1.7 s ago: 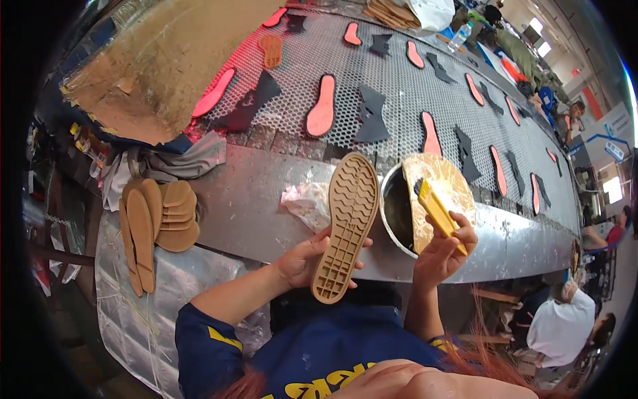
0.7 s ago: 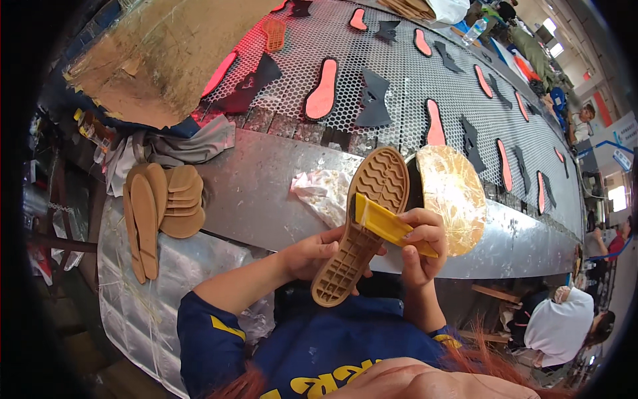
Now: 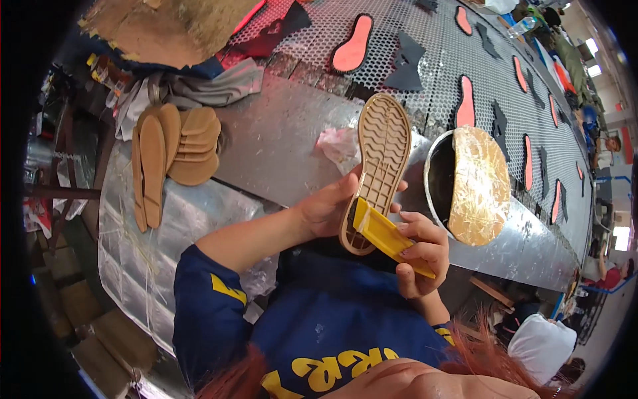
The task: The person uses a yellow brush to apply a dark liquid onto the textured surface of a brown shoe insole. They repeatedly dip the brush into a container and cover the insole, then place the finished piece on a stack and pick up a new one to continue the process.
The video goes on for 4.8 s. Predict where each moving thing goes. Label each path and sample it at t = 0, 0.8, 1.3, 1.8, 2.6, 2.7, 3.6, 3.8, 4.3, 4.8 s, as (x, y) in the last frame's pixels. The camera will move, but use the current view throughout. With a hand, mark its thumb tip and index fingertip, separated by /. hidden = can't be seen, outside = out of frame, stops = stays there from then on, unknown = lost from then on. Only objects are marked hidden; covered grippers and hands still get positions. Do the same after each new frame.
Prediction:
yellow glue brush: (387, 237) (391, 237) (404, 222) (437, 195) (417, 205) (417, 205) (335, 223) (332, 221) (321, 225) (347, 208)
brown textured shoe sole: (377, 175) (379, 185) (379, 189) (341, 194) (334, 211) (335, 213) (338, 208) (342, 206) (347, 207) (338, 192)
left hand: (354, 173)/(391, 164) (356, 168)/(396, 170) (355, 172)/(396, 178) (371, 225)/(376, 178) (379, 223)/(365, 173) (379, 223)/(365, 175) (374, 218)/(364, 171) (380, 219)/(374, 179) (358, 214)/(373, 188) (376, 242)/(392, 210)
right hand: (392, 267)/(406, 248) (431, 233)/(425, 226) (449, 211)/(441, 207) (446, 198)/(445, 192) (437, 236)/(431, 217) (433, 235)/(427, 215) (332, 279)/(345, 240) (328, 283)/(341, 242) (330, 298)/(334, 253) (368, 269)/(373, 235)

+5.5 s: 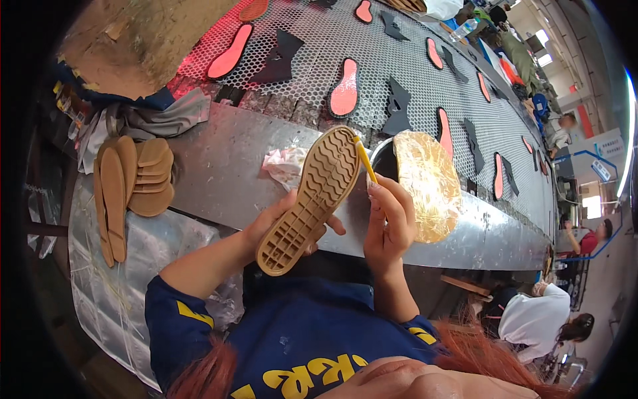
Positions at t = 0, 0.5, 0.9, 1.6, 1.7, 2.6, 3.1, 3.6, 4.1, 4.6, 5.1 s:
yellow glue brush: (366, 162) (371, 159) (374, 167) (343, 227) (381, 188) (361, 230) (437, 227) (441, 219) (433, 214) (423, 223) (426, 220)
brown textured shoe sole: (311, 201) (320, 205) (337, 210) (340, 205) (343, 209) (335, 200) outside (346, 6) stops
brown textured shoe sole: (114, 202) (114, 202) (114, 202) (114, 202) (114, 202) (114, 202) (114, 202) (114, 202) (118, 196) (67, 184) (369, 232)
left hand: (292, 183)/(337, 201) (306, 208)/(344, 208) (326, 226)/(349, 206) (315, 181)/(353, 191) (319, 184)/(356, 194) (308, 178)/(338, 176) (294, 5)/(322, 12) (199, 167)/(187, 145) (138, 235)/(104, 200) (95, 212)/(86, 202) (346, 269)/(361, 245)
right hand: (379, 198)/(377, 183) (382, 195)/(379, 181) (380, 202)/(376, 188) (375, 235)/(368, 229) (402, 198)/(398, 189) (387, 253)/(387, 243) (452, 245)/(456, 238) (453, 234)/(454, 224) (440, 227)/(444, 218) (426, 223)/(427, 215) (434, 221)/(435, 215)

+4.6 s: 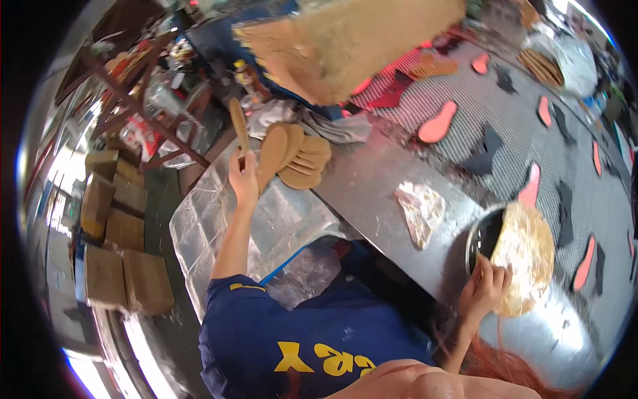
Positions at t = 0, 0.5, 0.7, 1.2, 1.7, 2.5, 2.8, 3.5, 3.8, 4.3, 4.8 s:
yellow glue brush: (478, 265) (481, 262) (497, 261) (473, 244) (445, 250) (402, 279) (405, 277) (410, 275) (481, 255) (481, 261) (447, 269)
brown textured shoe sole: (240, 132) (423, 246) (421, 248) (423, 253) (421, 257) (412, 234) (410, 238) (410, 253) (403, 237) (375, 233) (359, 243)
left hand: (253, 155)/(248, 149) (389, 256)/(416, 256) (385, 262)/(417, 255) (383, 275)/(419, 268) (381, 278)/(420, 268) (386, 229)/(420, 232) (385, 228)/(419, 233) (386, 232)/(418, 247) (384, 254)/(417, 235) (390, 270)/(405, 230) (392, 269)/(398, 230)
right hand: (482, 267)/(484, 259) (489, 267)/(491, 260) (509, 275)/(508, 268) (457, 280)/(473, 262) (440, 282)/(449, 271) (409, 303)/(415, 293) (429, 293)/(426, 290) (443, 275)/(436, 277) (503, 275)/(499, 266) (497, 270)/(493, 264) (471, 301)/(466, 286)

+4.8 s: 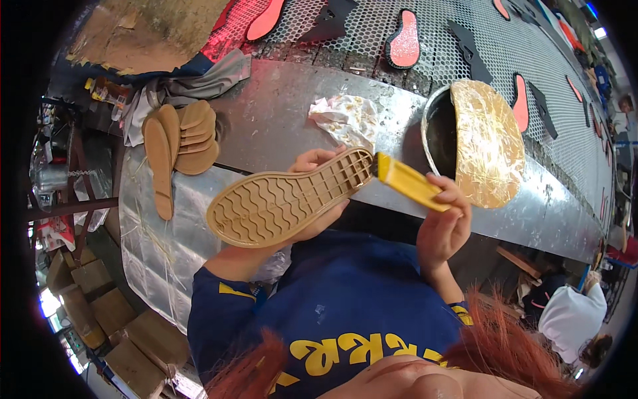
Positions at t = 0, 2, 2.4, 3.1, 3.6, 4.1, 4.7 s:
yellow glue brush: (411, 184) (318, 210) (307, 208) (257, 222) (253, 224) (343, 186) (363, 161)
brown textured shoe sole: (292, 198) (292, 207) (289, 208) (294, 200) (301, 199) (294, 180) (333, 177)
left hand: (344, 207)/(330, 162) (351, 199)/(334, 166) (348, 191)/(312, 160) (352, 194)/(344, 166) (361, 197)/(355, 176) (348, 210)/(348, 162) (309, 161)/(351, 166)
right hand: (457, 212)/(441, 194) (324, 269)/(336, 233) (311, 266)/(320, 231) (265, 288)/(265, 251) (268, 290)/(264, 255) (346, 225)/(363, 220) (372, 174)/(365, 162)

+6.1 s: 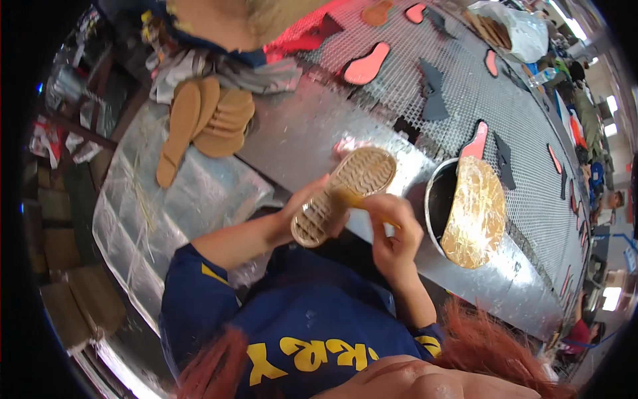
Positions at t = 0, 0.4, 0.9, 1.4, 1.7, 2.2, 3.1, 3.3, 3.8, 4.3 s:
yellow glue brush: (361, 202) (477, 237) (463, 244) (457, 229) (457, 220) (451, 223) (480, 205) (468, 194) (447, 197) (424, 209)
brown textured shoe sole: (343, 197) (447, 87) (389, 30) stops
brown textured shoe sole: (178, 132) (178, 132) (178, 132) (181, 131) (186, 114) (412, 213) (415, 201) (413, 205) (412, 210) (407, 207)
left hand: (329, 173)/(367, 188) (426, 56)/(450, 77) (364, 162)/(364, 150) (192, 156)/(178, 136) (191, 143)/(174, 133) (383, 204)/(398, 206) (382, 216)/(416, 210) (383, 223)/(416, 216) (380, 233)/(415, 225) (377, 216)/(411, 216)
right hand: (375, 222)/(372, 213) (479, 253)/(487, 245) (469, 261)/(475, 254) (462, 238)/(466, 231) (455, 227)/(457, 217) (455, 232)/(458, 225) (488, 248)/(488, 225) (471, 235)/(472, 216) (452, 243)/(450, 222) (429, 251)/(430, 233)

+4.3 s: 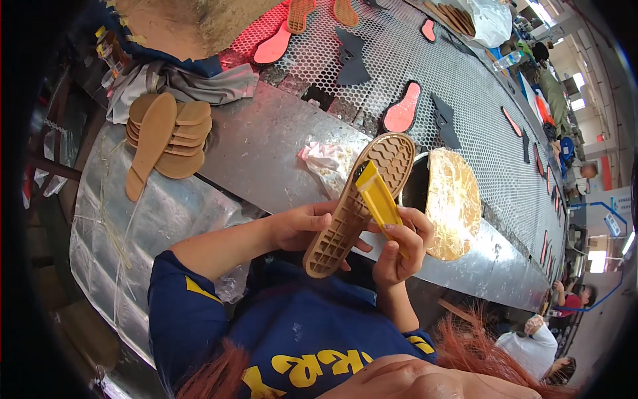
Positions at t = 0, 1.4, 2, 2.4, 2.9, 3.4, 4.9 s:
yellow glue brush: (380, 202) (348, 256) (359, 245) (372, 237) (421, 203) (422, 211) (374, 221)
brown textured shoe sole: (359, 204) (329, 191) (334, 198) (330, 202) (320, 188) (322, 206) (350, 212)
left hand: (331, 217)/(370, 210) (321, 176)/(368, 184) (323, 177)/(371, 191) (323, 177)/(373, 195) (350, 225)/(354, 185) (343, 234)/(361, 197) (347, 245)/(357, 202)
right hand: (391, 245)/(390, 226) (379, 286)/(375, 273) (398, 237)/(395, 231) (416, 225)/(413, 223) (429, 210)/(428, 200) (443, 224)/(438, 214) (377, 267)/(376, 243)

